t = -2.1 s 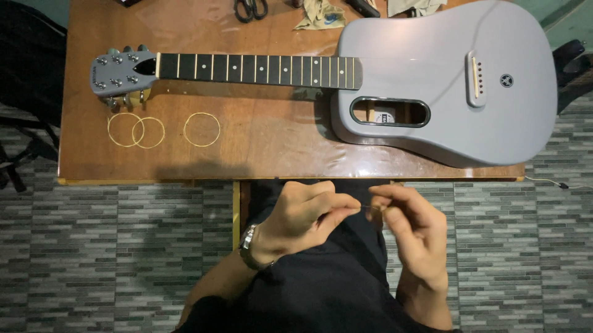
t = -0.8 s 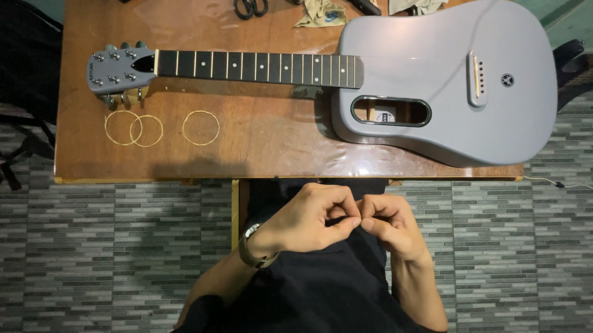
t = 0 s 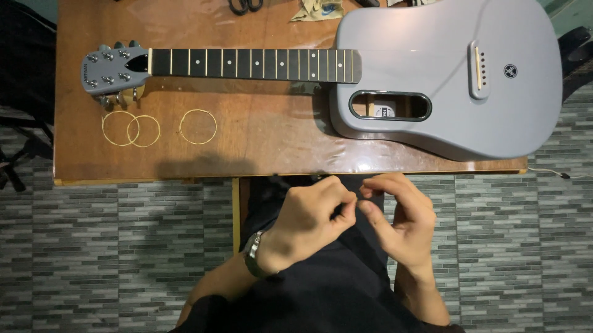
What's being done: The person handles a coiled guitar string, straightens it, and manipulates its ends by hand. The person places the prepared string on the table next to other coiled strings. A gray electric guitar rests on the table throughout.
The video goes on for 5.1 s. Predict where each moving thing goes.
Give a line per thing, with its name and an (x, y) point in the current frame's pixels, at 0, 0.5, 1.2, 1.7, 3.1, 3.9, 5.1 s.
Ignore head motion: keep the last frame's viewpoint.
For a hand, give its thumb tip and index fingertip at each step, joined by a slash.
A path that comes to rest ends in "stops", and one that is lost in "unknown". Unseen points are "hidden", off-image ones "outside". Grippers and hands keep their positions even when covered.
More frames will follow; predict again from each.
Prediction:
thin coiled guitar string: (358, 199) (360, 192) (358, 193) (361, 191) (361, 209) (362, 225) (362, 210)
left hand: (348, 196)/(351, 202) (354, 195)/(355, 204) (355, 192)/(352, 203) (352, 191)/(355, 202) (359, 210)/(354, 209) (360, 229)/(360, 225) (352, 208)/(345, 220)
right hand: (360, 198)/(364, 185) (367, 186)/(362, 195) (365, 191)/(363, 187) (371, 184)/(362, 190) (367, 203)/(362, 204) (368, 213)/(363, 221) (382, 208)/(371, 204)

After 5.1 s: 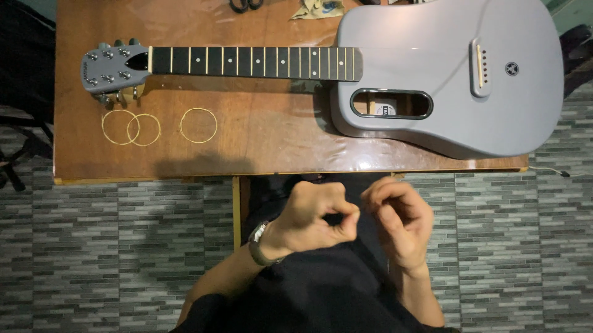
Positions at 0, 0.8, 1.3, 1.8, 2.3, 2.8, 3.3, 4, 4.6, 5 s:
thin coiled guitar string: (364, 209) (356, 216) (357, 222) (364, 206) (372, 210) (369, 220) (371, 223) (368, 214) (368, 229) (371, 234)
left hand: (353, 207)/(347, 219) (349, 219)/(349, 217) (350, 226)/(348, 222) (360, 215)/(359, 207) (365, 208)/(361, 214) (366, 214)/(353, 221) (367, 222)/(352, 225) (362, 216)/(344, 220) (361, 232)/(349, 233) (364, 236)/(362, 237)
right hand: (383, 206)/(373, 203) (365, 215)/(361, 216) (361, 224)/(357, 219) (368, 210)/(364, 209) (377, 212)/(382, 209) (374, 212)/(378, 221) (370, 222)/(379, 222) (368, 213)/(377, 217) (381, 230)/(371, 227) (381, 230)/(372, 232)

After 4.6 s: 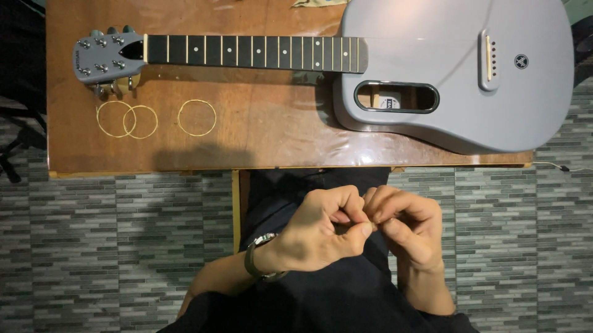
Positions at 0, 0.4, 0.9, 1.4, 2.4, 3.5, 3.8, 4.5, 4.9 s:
thin coiled guitar string: (374, 225) (377, 229) (376, 231) (378, 211) (374, 200) (376, 214) (376, 215) (380, 215) (379, 210)
left hand: (367, 227)/(354, 228) (369, 231)/(367, 232) (373, 232)/(359, 231) (374, 217)/(369, 217) (375, 208)/(367, 195) (368, 206)/(368, 207) (371, 210)/(368, 210) (378, 210)/(372, 210) (370, 216)/(372, 210)
right hand: (389, 226)/(378, 222) (388, 226)/(378, 227) (392, 225)/(384, 234) (384, 216)/(379, 207) (379, 202)/(378, 202) (380, 219)/(383, 217) (382, 220)/(385, 218) (389, 217)/(390, 218) (383, 213)/(385, 219)

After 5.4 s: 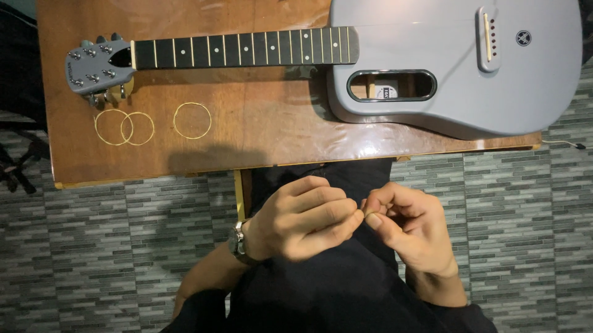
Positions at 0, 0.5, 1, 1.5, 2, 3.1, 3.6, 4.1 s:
left hand: (356, 209)/(354, 217) (366, 215)/(354, 222) (364, 218)/(363, 220) (363, 211)/(350, 217) (368, 210)/(366, 208) (360, 199)/(362, 203) (368, 220)/(367, 203) (369, 217)/(364, 212)
right hand: (368, 216)/(370, 221) (373, 224)/(373, 224) (379, 220)/(378, 220) (368, 221)/(371, 223) (378, 208)/(379, 208) (365, 205)/(363, 196) (373, 215)/(371, 215) (379, 222)/(379, 215)

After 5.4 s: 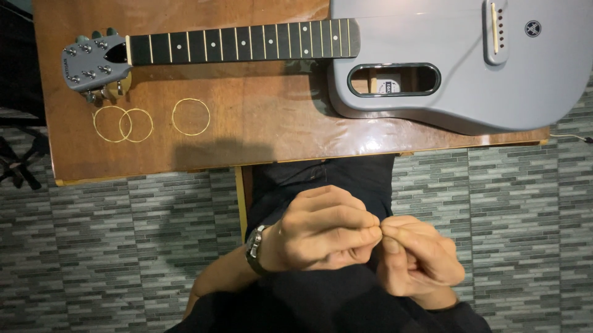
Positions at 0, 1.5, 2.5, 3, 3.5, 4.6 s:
thin coiled guitar string: (382, 228) (390, 230) (383, 220) (381, 219) (377, 201) (373, 204)
left hand: (379, 235)/(373, 234) (385, 230)/(384, 223) (375, 222)/(379, 222) (382, 225)/(368, 227) (351, 204)/(336, 201) (364, 206)/(350, 215)
right hand: (389, 233)/(387, 227) (397, 231)/(394, 220) (387, 220)/(386, 226) (385, 220)/(384, 224) (394, 212)/(396, 206) (380, 206)/(383, 209)

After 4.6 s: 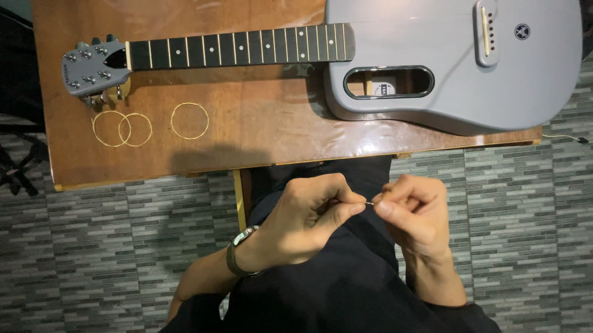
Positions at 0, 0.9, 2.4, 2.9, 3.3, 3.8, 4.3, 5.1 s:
thin coiled guitar string: (370, 203) (378, 221) (385, 231) (387, 217) (379, 188) (374, 188) (386, 202) (393, 213)
left hand: (361, 205)/(348, 215) (371, 222)/(367, 224) (375, 234)/(377, 226) (375, 221)/(379, 202) (372, 188)/(377, 181) (367, 192)/(371, 188) (375, 208)/(378, 202) (379, 212)/(385, 214)
right hand: (377, 205)/(379, 209) (381, 221)/(386, 216) (382, 233)/(391, 231) (391, 218)/(399, 212) (370, 193)/(373, 189) (382, 191)/(377, 188) (398, 210)/(396, 204) (407, 213)/(405, 213)

